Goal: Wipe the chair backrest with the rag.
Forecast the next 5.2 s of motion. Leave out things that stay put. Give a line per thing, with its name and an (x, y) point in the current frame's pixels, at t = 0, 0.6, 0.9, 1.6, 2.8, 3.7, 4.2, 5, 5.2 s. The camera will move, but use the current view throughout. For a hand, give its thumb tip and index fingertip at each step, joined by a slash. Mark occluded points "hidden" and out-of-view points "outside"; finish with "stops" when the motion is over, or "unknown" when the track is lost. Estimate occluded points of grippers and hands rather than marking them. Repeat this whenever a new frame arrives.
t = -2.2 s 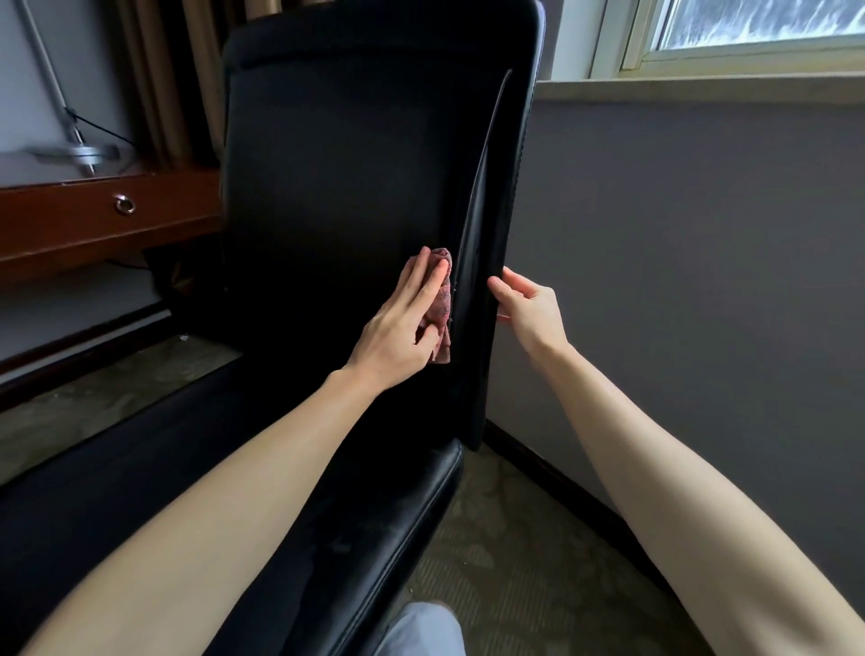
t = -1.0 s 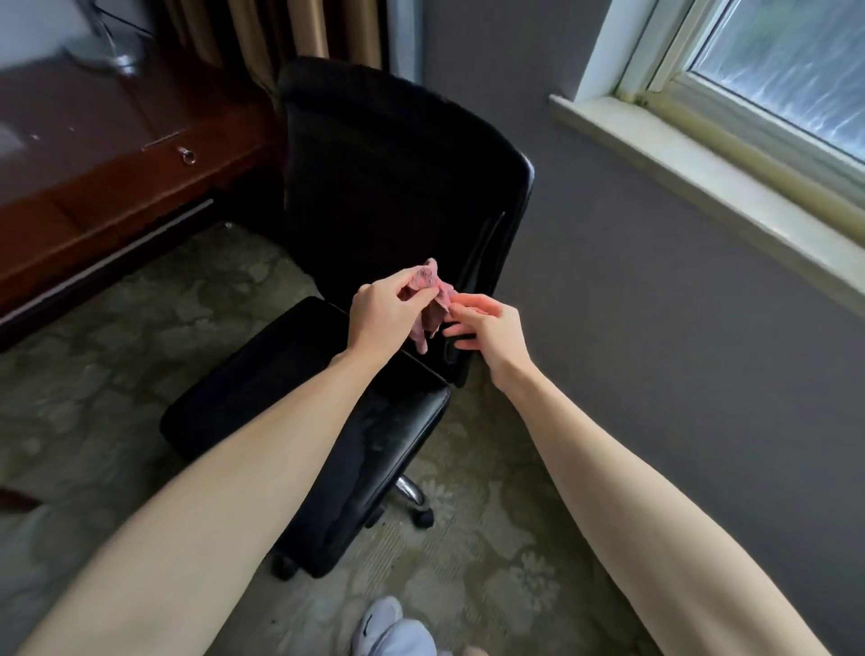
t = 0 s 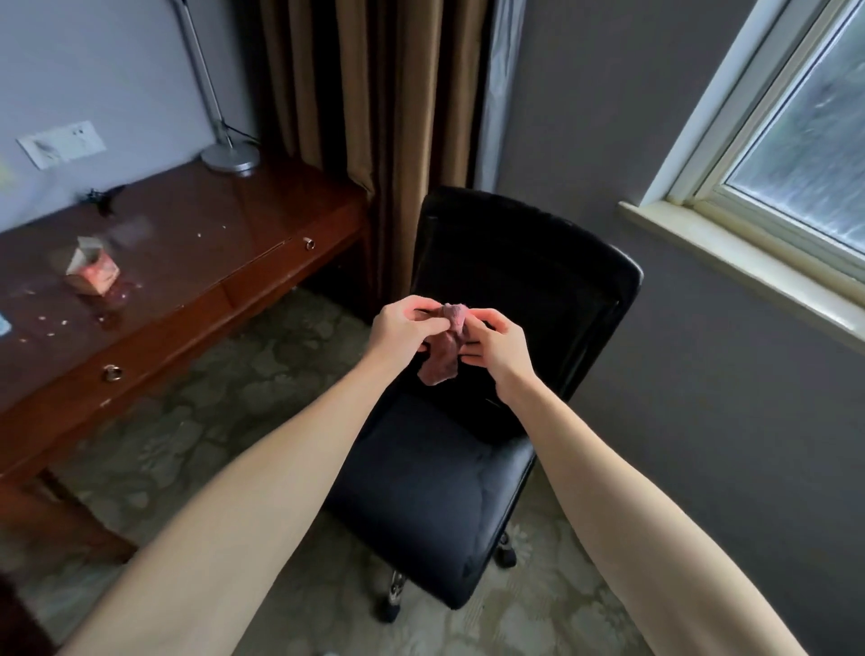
pink cleaning rag: (443, 342) (411, 286) (404, 268) (384, 231) (453, 242) (443, 233) (456, 234) (422, 233) (433, 231)
left hand: (446, 324)/(442, 309) (387, 262)/(384, 263) (387, 243)/(383, 244) (379, 213)/(377, 210) (446, 195)/(455, 182) (423, 197)/(432, 189) (421, 196)/(429, 185) stops
right hand: (464, 313)/(456, 320) (454, 278)/(446, 280) (438, 254)/(433, 256) (417, 229)/(413, 232) (470, 232)/(472, 229) (437, 219)/(455, 221) (445, 220)/(473, 222) (407, 217)/(437, 223) (423, 217)/(453, 223)

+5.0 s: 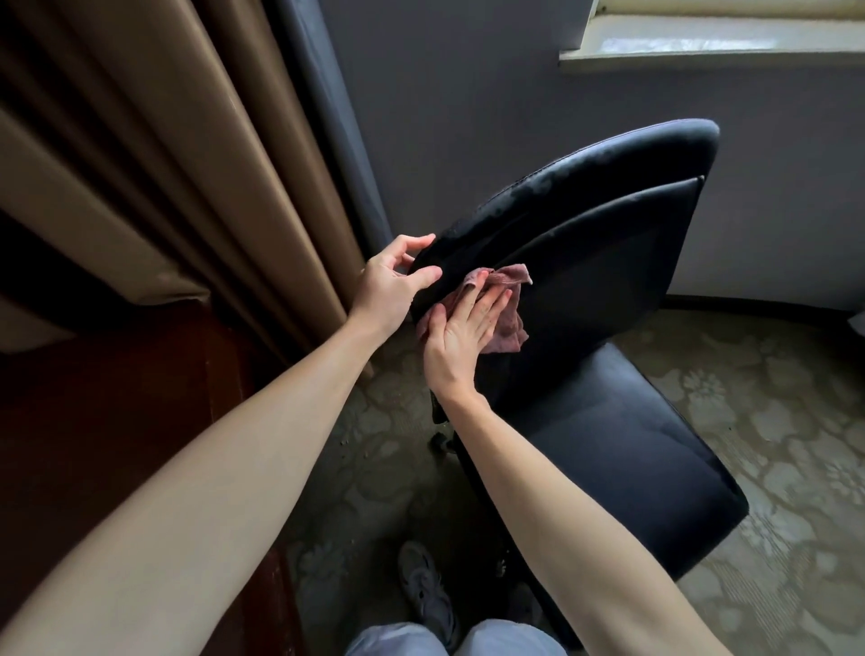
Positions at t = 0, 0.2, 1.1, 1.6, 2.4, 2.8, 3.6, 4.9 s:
pink cleaning rag: (487, 308) (497, 292) (526, 284) (492, 301) (494, 369) (502, 367) (499, 361) (504, 396)
left hand: (439, 268)/(437, 239) (443, 268)/(441, 237) (440, 275)/(439, 247) (435, 276)/(430, 244) (436, 321)/(431, 342) (436, 334)/(439, 330) (440, 322)/(428, 302) (447, 321)/(450, 327)
right hand: (438, 306)/(484, 275) (461, 286)/(508, 255) (488, 270)/(531, 255) (455, 296)/(502, 264) (468, 371)/(495, 330) (490, 351)/(493, 340) (471, 362)/(492, 329) (483, 391)/(500, 364)

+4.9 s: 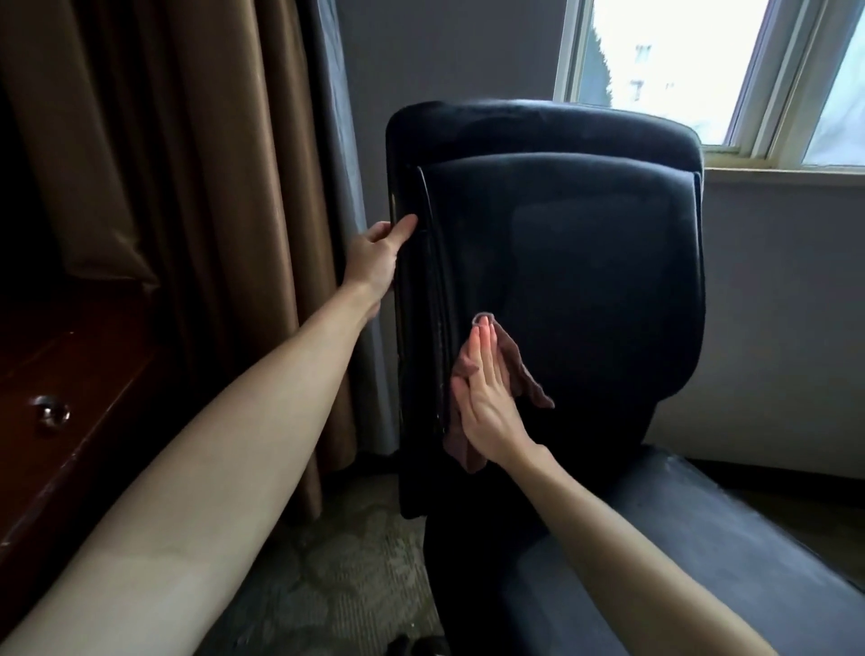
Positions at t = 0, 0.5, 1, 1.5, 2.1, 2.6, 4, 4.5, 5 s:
pink cleaning rag: (491, 383) (488, 353) (482, 262) (478, 421) (483, 336) (483, 271) (382, 263) (394, 199) (404, 205)
left hand: (413, 219)/(417, 236) (413, 225)/(410, 240) (414, 223)/(414, 237) (412, 224)/(412, 238) (410, 224)/(410, 240) (410, 223)/(410, 237) (371, 241)/(366, 245) (376, 188)/(387, 185) (400, 187)/(417, 200)
right hand: (461, 371)/(483, 326) (455, 347)/(476, 303) (443, 252)/(462, 206) (452, 423)/(474, 378) (454, 327)/(471, 282) (448, 251)/(465, 207) (417, 221)/(408, 233) (463, 227)/(498, 189) (451, 240)/(483, 196)

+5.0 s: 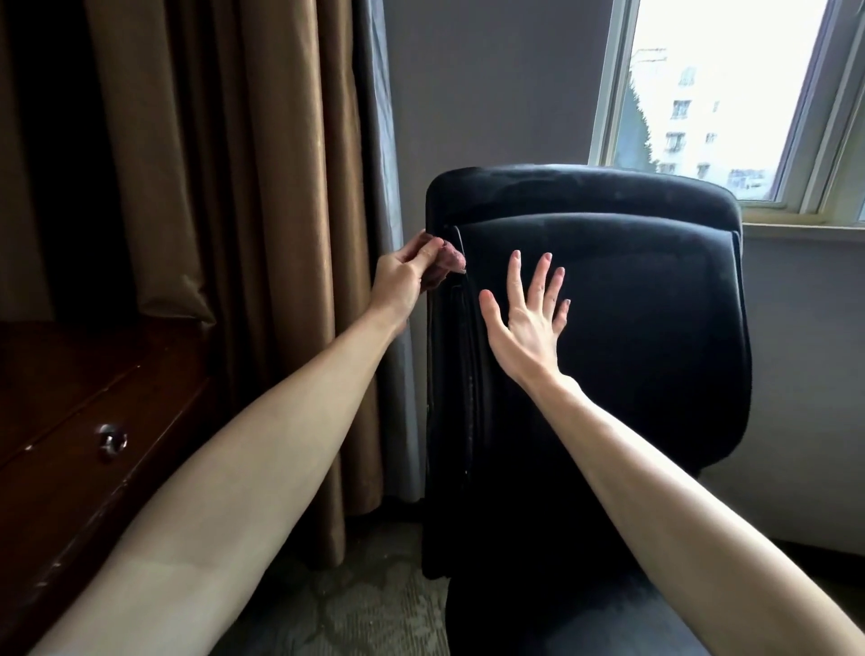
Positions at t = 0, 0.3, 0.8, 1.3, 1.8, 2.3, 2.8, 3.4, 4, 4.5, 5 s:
pink cleaning rag: (442, 261) (438, 322) (431, 261) (433, 312) (433, 387) (430, 395) (432, 385) (429, 508) (435, 403) (443, 294) (444, 304)
left hand: (438, 244)/(454, 257) (435, 310)/(443, 300) (424, 245)/(429, 230) (426, 298)/(445, 290) (421, 367)/(419, 340) (421, 381)/(422, 354) (421, 371)/(416, 345) (422, 496)/(416, 470) (427, 396)/(419, 370) (436, 279)/(447, 257) (434, 289)/(446, 281)
right hand: (485, 294)/(517, 253) (477, 304)/(503, 258) (455, 332)/(490, 266) (449, 368)/(486, 275) (460, 365)/(489, 284) (455, 371)/(503, 304) (452, 386)/(501, 312) (449, 405)/(499, 324) (487, 384)/(493, 333) (506, 331)/(521, 288) (499, 336)/(510, 294)

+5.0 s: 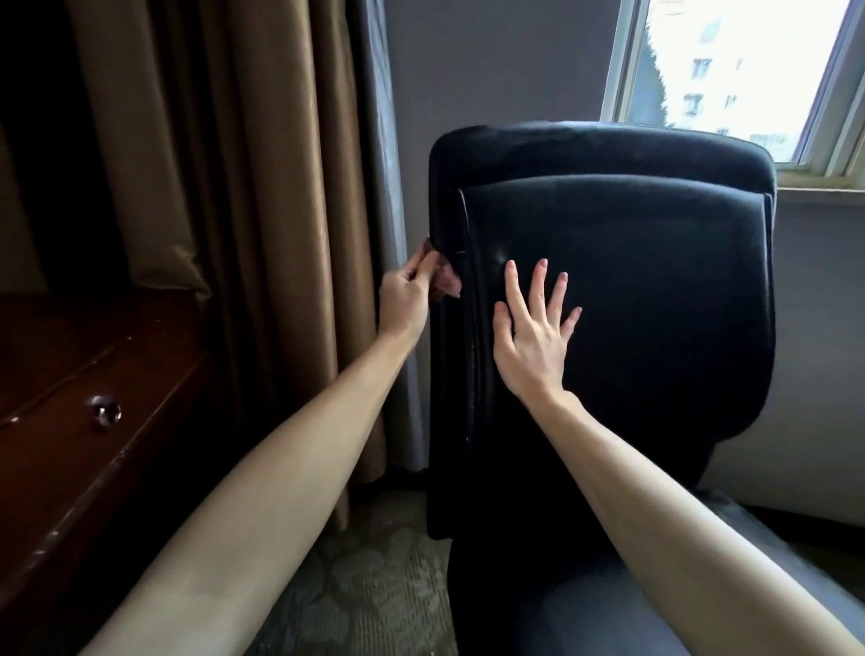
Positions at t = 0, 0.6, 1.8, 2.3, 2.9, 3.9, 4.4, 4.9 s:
pink cleaning rag: (443, 273) (442, 369) (446, 300) (447, 347) (454, 220) (451, 203) (442, 324) (416, 363)
left hand: (432, 257)/(446, 249) (434, 352)/(428, 332) (437, 285)/(430, 268) (438, 330)/(435, 310) (445, 225)/(466, 221) (452, 205)/(467, 211) (443, 325)/(444, 315) (414, 341)/(419, 343)
right hand: (500, 306)/(513, 263) (498, 311)/(509, 269) (498, 321)/(510, 278) (501, 321)/(513, 277) (501, 324)/(514, 281) (495, 329)/(512, 283) stops

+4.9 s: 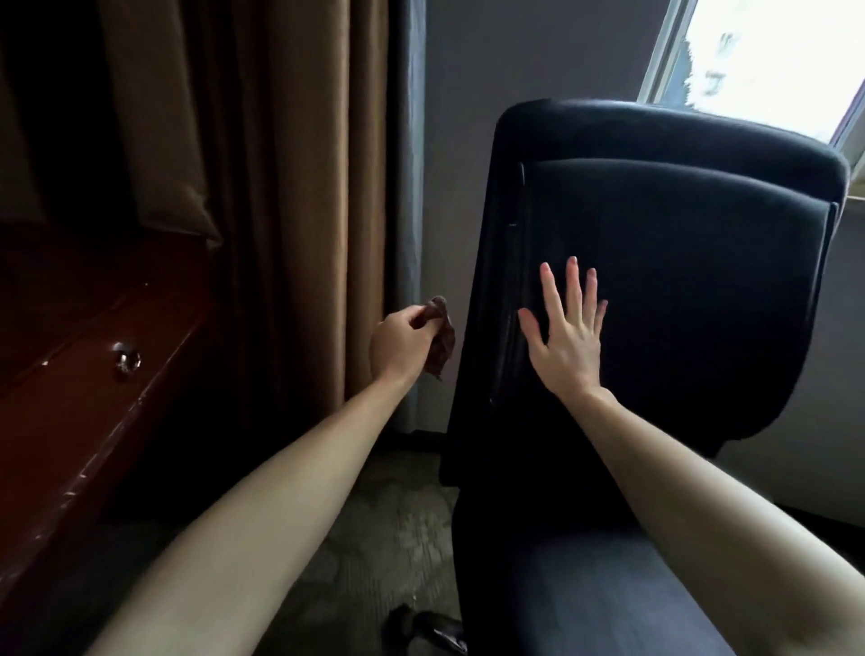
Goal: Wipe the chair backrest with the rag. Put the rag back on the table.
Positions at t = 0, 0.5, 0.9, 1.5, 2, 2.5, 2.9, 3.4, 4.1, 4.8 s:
pink cleaning rag: (438, 335) (460, 283) (528, 201) (656, 108) (762, 112) outside hidden hidden hidden hidden
left hand: (438, 313)/(442, 316) (468, 272)/(465, 269) (528, 206)/(531, 182) (661, 116)/(678, 91) (757, 96)/(736, 89) outside unknown
right hand: (524, 312)/(545, 269) (530, 318)/(551, 263) (589, 223)/(586, 239) (703, 57)/(645, 112) (800, 101)/(768, 98) outside unknown

